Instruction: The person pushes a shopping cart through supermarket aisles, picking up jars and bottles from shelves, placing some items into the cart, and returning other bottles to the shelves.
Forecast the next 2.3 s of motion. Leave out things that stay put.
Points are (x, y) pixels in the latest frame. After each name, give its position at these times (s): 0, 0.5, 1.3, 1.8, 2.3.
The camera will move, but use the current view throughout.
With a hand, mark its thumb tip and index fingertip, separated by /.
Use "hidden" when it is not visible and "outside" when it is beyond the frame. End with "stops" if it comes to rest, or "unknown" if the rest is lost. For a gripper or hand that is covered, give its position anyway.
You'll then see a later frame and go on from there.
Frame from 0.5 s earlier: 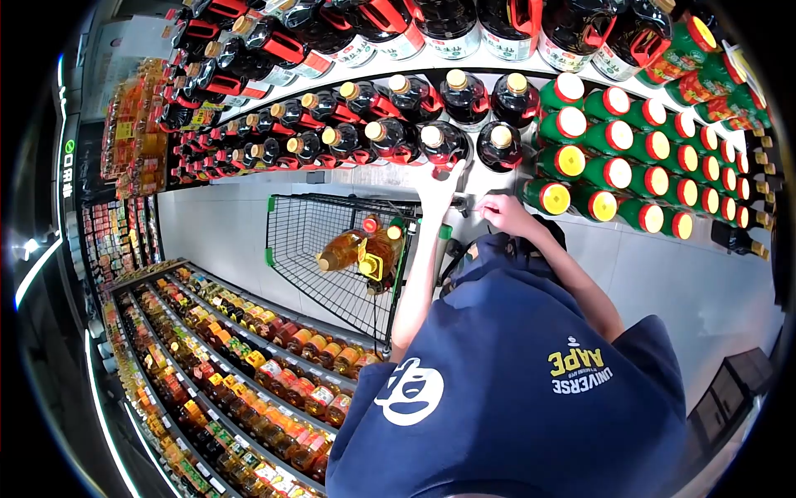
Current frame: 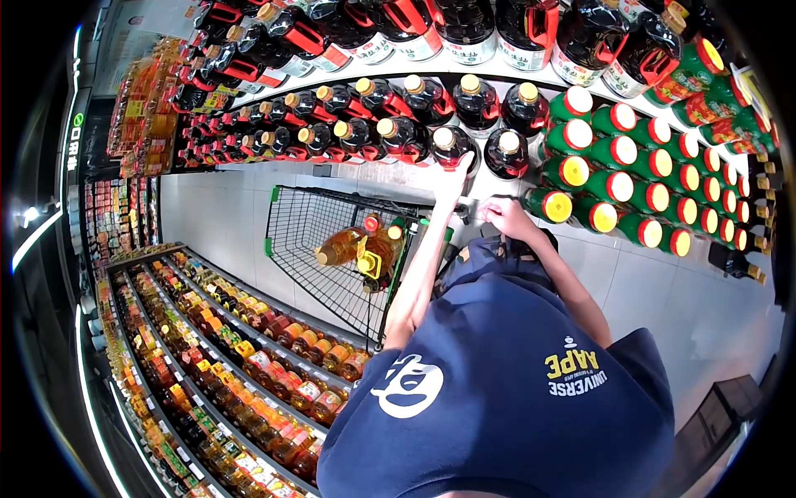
dark soy sauce bottle with red handle: (453, 148) (431, 176) (389, 247) (393, 259) (394, 263)
left hand: (470, 151)/(462, 149) (459, 196)/(452, 198) (328, 253)/(340, 279) (340, 266)/(356, 288) (334, 275)/(360, 294)
right hand: (484, 212)/(481, 211) (488, 191)/(476, 207) (423, 216)/(410, 278) (430, 233)/(427, 260) (432, 242)/(439, 253)

